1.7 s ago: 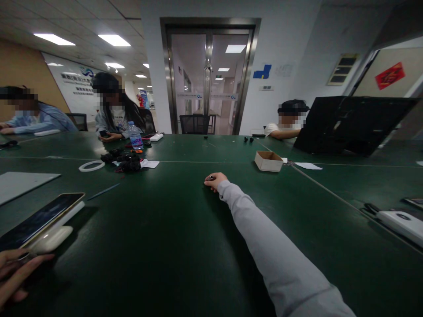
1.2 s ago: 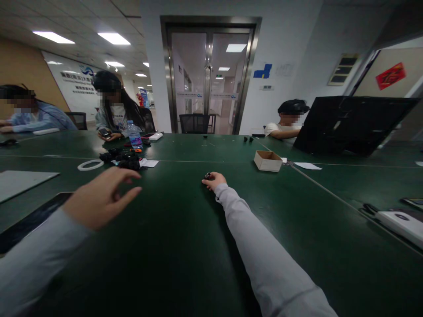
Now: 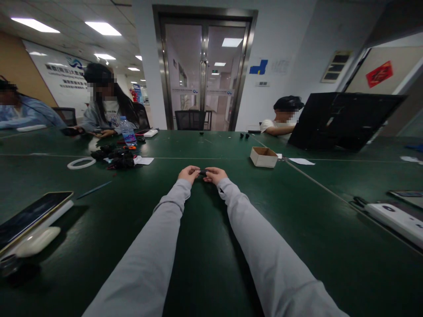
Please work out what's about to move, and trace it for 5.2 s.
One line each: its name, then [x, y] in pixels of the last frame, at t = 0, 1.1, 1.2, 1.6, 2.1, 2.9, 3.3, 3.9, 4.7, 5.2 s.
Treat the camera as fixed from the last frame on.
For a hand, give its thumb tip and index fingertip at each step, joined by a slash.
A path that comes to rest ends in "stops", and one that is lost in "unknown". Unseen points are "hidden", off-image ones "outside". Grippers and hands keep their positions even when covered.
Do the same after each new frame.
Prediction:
left hand: [200, 172]/[199, 170] [200, 169]/[199, 173] [200, 168]/[198, 174] [198, 167]/[196, 178] [202, 173]/[200, 169] [198, 169]/[199, 168] [197, 171]/[199, 167] [199, 171]/[199, 166] [198, 171]/[201, 170] [198, 171]/[202, 170]

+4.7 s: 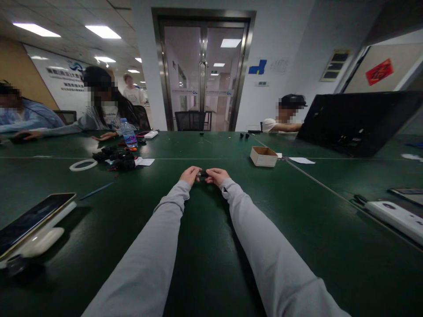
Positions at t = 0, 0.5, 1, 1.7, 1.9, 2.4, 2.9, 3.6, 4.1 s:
right hand: [205, 171]/[206, 172] [205, 171]/[206, 172] [205, 171]/[206, 171] [205, 174]/[205, 170] [205, 175]/[205, 170] [205, 175]/[205, 170] [205, 175]/[205, 170] [206, 175]/[205, 170] [202, 184]/[204, 178]

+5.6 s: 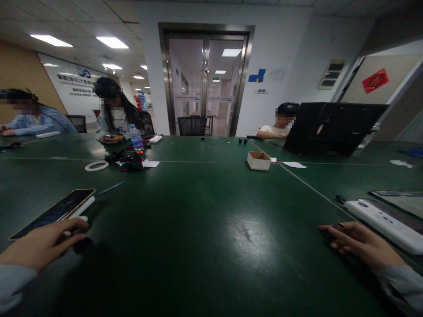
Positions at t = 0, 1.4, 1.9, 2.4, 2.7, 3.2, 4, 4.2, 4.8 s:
small black camera lens: [81, 244] [195, 176] [201, 180] stops
left hand: [81, 231]/[86, 229] [191, 170]/[192, 171] [197, 175]/[199, 174] [198, 174]/[197, 179] [197, 174]/[196, 182] [196, 174]/[195, 183] [196, 176]/[196, 174] stops
right hand: [330, 229]/[332, 227] [199, 180]/[205, 175] [203, 179]/[206, 177] stops

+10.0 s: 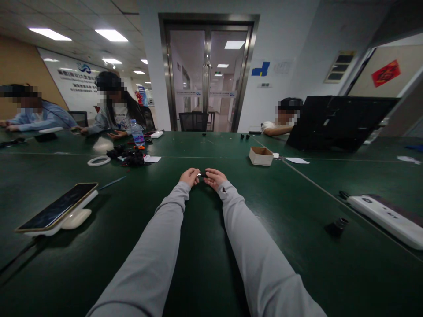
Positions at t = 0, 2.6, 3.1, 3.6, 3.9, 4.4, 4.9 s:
small black camera lens: [337, 226] [234, 182] [210, 176] [210, 175] [207, 173] [203, 175] [202, 173]
small black camera lens: [202, 174] hidden [31, 247] stops
right hand: [206, 174]/[207, 170] [231, 189]/[229, 183] [206, 181]/[206, 177] [205, 181]/[205, 177] [201, 178]/[202, 174] [197, 181]/[199, 177] [200, 179]/[201, 171]

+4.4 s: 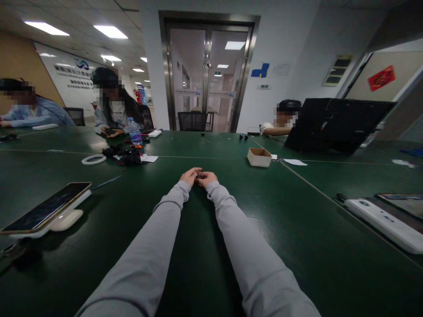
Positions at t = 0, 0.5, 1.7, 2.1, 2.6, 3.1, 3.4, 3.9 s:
left hand: [196, 174]/[201, 170] [197, 171]/[196, 171] [195, 168]/[193, 178] [194, 167]/[192, 177] [193, 167]/[191, 178] [195, 168]/[193, 177] [196, 170]/[193, 175] [195, 169]/[194, 168]
right hand: [194, 181]/[196, 177] [197, 179]/[198, 171] [200, 175]/[201, 169] stops

